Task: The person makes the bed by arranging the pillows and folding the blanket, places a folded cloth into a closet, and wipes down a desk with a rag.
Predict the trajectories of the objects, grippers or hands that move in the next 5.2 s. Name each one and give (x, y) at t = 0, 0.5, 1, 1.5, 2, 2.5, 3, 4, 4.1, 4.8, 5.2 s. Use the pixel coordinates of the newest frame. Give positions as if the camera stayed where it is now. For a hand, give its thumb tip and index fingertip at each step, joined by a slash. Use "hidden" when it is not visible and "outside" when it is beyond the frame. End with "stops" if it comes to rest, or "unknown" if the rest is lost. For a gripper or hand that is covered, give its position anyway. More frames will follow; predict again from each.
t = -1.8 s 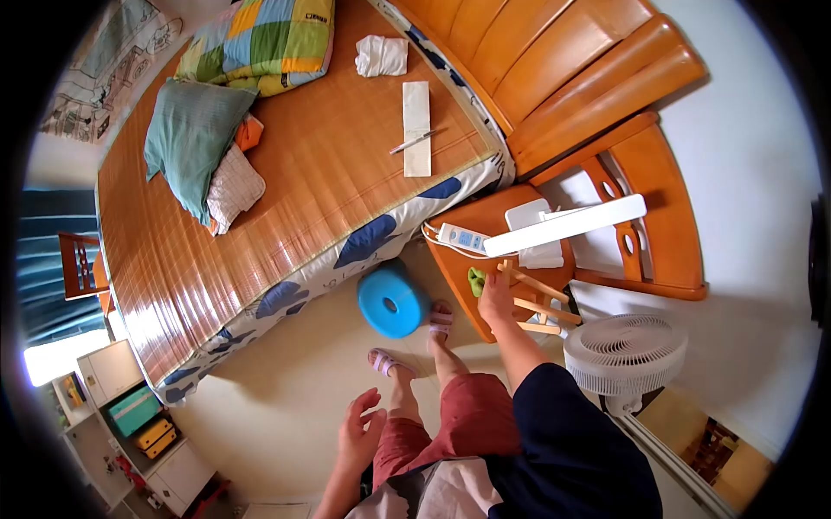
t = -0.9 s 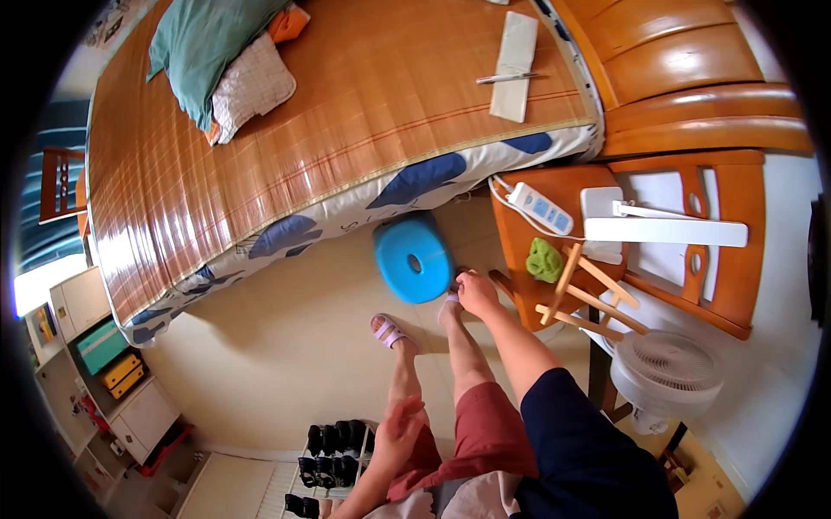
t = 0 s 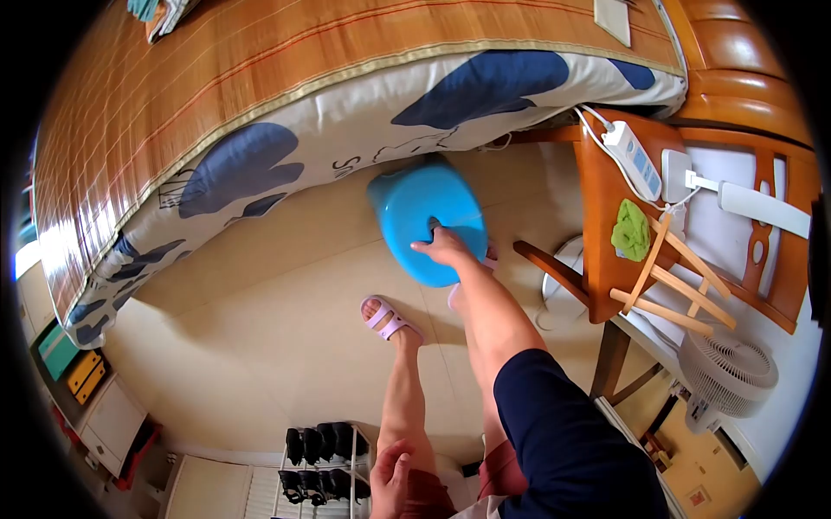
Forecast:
blue plastic stool: (431, 221) (503, 221) (536, 191) (527, 184) (538, 183) stops
white paper strip: (612, 18) (612, 18) (612, 18) (612, 18) (612, 18) (612, 18) (612, 18) outside outside (701, 211) (658, 215)
left hand: (405, 456)/(405, 445) (421, 447)/(420, 437) (439, 430)/(437, 418) (439, 427)/(439, 415) outside outside unknown
right hand: (414, 245)/(438, 230) (491, 218)/(490, 235) (557, 176)/(544, 192) (533, 187)/(541, 186) (456, 304)/(455, 294) (525, 204)/(520, 188) outside outside outside/(620, 2) (690, 210)/(687, 220) (660, 223)/(679, 229)

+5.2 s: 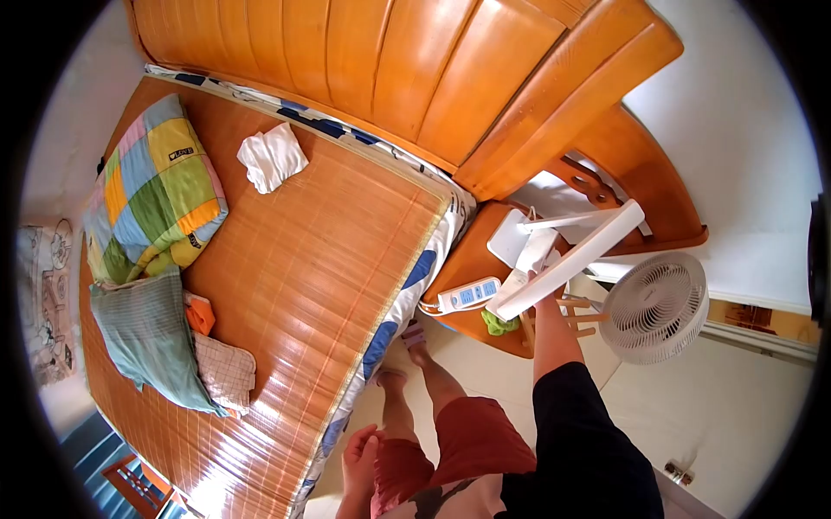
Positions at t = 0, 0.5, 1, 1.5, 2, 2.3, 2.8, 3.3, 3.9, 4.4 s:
teal pillow: (149, 337) (149, 337) (149, 337) (149, 337) (151, 344) (136, 367) (225, 383) (218, 390) (215, 418) (202, 472)
left hand: (372, 438)/(373, 427) (384, 432)/(385, 420) (363, 452)/(364, 441) (314, 493)/(315, 483) (323, 503)/(325, 492) (287, 484)/(289, 474) (250, 464)/(247, 466) (217, 426)/(238, 432) (232, 468)/(229, 462) (240, 496)/(224, 505)
right hand: (527, 274)/(546, 258) (534, 271)/(548, 264) (484, 342)/(485, 329) (307, 351)/(306, 344) (181, 365)/(185, 352) (159, 394)/(154, 380) (300, 327)/(298, 319) (219, 380)/(213, 355) (237, 401)/(225, 382) (218, 435)/(213, 420)

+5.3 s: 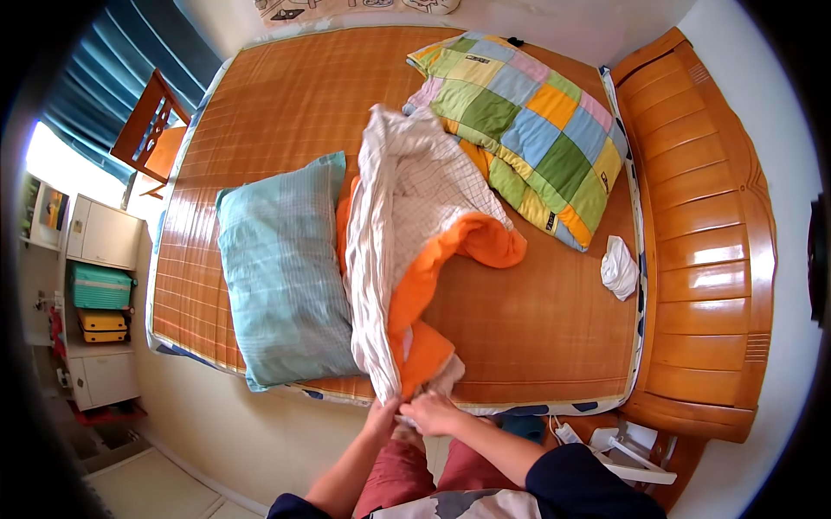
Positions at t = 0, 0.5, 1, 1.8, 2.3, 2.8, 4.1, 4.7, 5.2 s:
orange and white checked blanket: (415, 247) (433, 282) (446, 295) (457, 309) (492, 239) (484, 298) (402, 313) (408, 308) (415, 288)
left hand: (399, 397)/(402, 392) (493, 466)/(492, 448) (414, 337)/(407, 343) (367, 368)/(362, 358) (247, 247)/(239, 219) (345, 384)/(344, 372) (337, 375)/(349, 393) (371, 390)/(343, 375) (389, 359)/(386, 348)
right hand: (415, 423)/(412, 415) (463, 335)/(453, 332) (529, 345)/(527, 339) (566, 339)/(558, 330) (704, 244)/(699, 227) (613, 373)/(611, 373) (399, 425)/(383, 403) (460, 370)/(471, 357) (441, 338)/(444, 327)

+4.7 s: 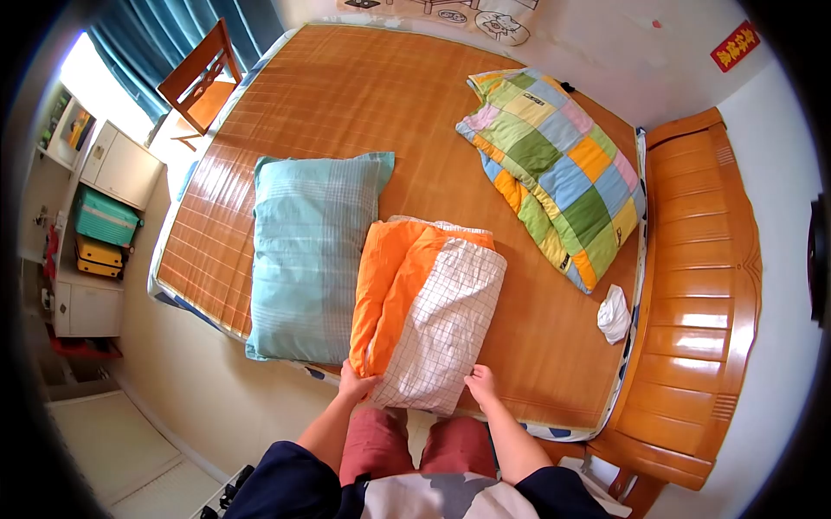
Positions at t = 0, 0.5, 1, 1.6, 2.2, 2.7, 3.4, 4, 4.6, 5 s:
teal pillow: (309, 256) (309, 256) (309, 256) (312, 254) (409, 267) (485, 322) (493, 317) (479, 308) (481, 314) (487, 305)
orange and white checked blanket: (425, 311) (437, 295) (468, 323) (537, 320) stops
white cloth: (613, 314) (613, 314) (613, 314) (613, 314) (613, 314) (613, 314) (613, 314) (614, 311) (549, 353) (479, 379)
left hand: (381, 379)/(354, 360) (417, 353)/(414, 342) (411, 380)/(409, 385) (288, 338)/(281, 333) (357, 297)/(357, 278) (408, 358)/(390, 334) (475, 359)/(478, 331) (470, 351)/(471, 329) (484, 352)/(480, 330) (456, 352)/(471, 355)
right hand: (462, 375)/(473, 366) (453, 344)/(456, 335) (516, 342)/(534, 330) (344, 313)/(351, 318) (448, 308)/(439, 298) (528, 396)/(543, 373) (551, 350)/(552, 340) (602, 330)/(609, 323) (558, 358)/(560, 351) (505, 400)/(493, 379)

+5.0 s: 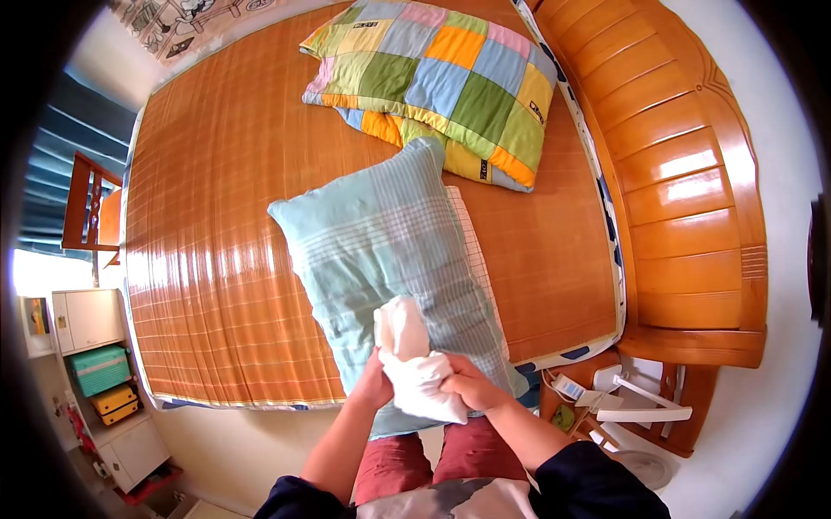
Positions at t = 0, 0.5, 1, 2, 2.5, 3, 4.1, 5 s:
teal pillow: (390, 272) (393, 293) (416, 271) (569, 198) (561, 172) (562, 185) (569, 212) (569, 212)
orange and white checked blanket: (476, 259) (476, 259) (473, 228) hidden hidden (490, 174) stops
white cloth: (415, 363) (334, 350) (359, 336) (448, 290) (392, 284) stops
colorful patchwork quilt: (435, 91) (435, 91) (435, 91) (435, 91) (435, 91) (435, 91) (371, 141) (348, 228)
left hand: (375, 344)/(403, 334) (304, 344)/(313, 338) (372, 323)/(376, 322) (457, 279)/(453, 274) (379, 250)/(333, 236) unknown
right hand: (442, 385)/(417, 365) (462, 299)/(496, 271) (467, 297)/(468, 291) (563, 240)/(572, 215) (483, 189)/(469, 165) (509, 133)/(509, 106) (361, 214)/(357, 203) (346, 300)/(331, 290)

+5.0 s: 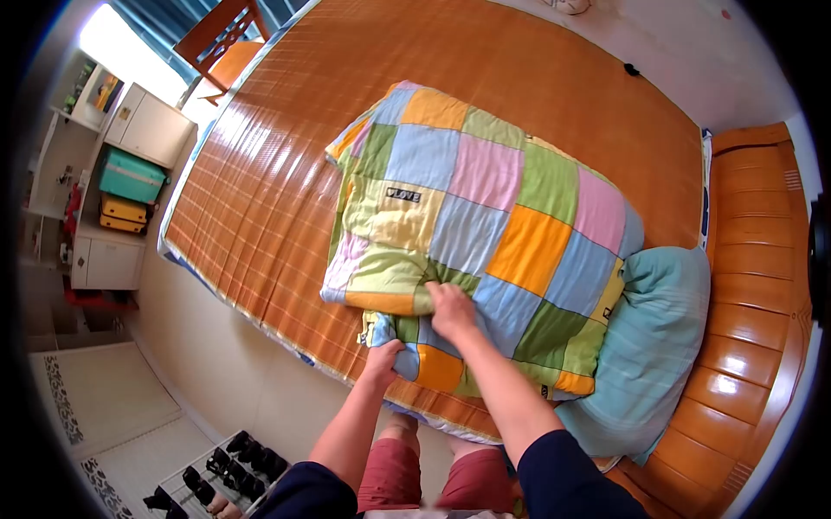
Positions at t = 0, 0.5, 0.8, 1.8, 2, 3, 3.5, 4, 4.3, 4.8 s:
colorful patchwork quilt: (478, 240) (463, 245) (473, 253) (534, 301) (549, 358) (480, 216) hidden (388, 282) (390, 276) (397, 198)
left hand: (403, 344)/(402, 335) (344, 328)/(360, 307) (386, 343)/(392, 343) (325, 336)/(324, 332) (218, 360)/(242, 324) (367, 78)/(360, 61) unknown
right hand: (438, 306)/(429, 287) (472, 378)/(455, 361) (460, 378)/(448, 357) (673, 394)/(683, 376) (705, 444)/(713, 424) (756, 184)/(750, 164) unknown

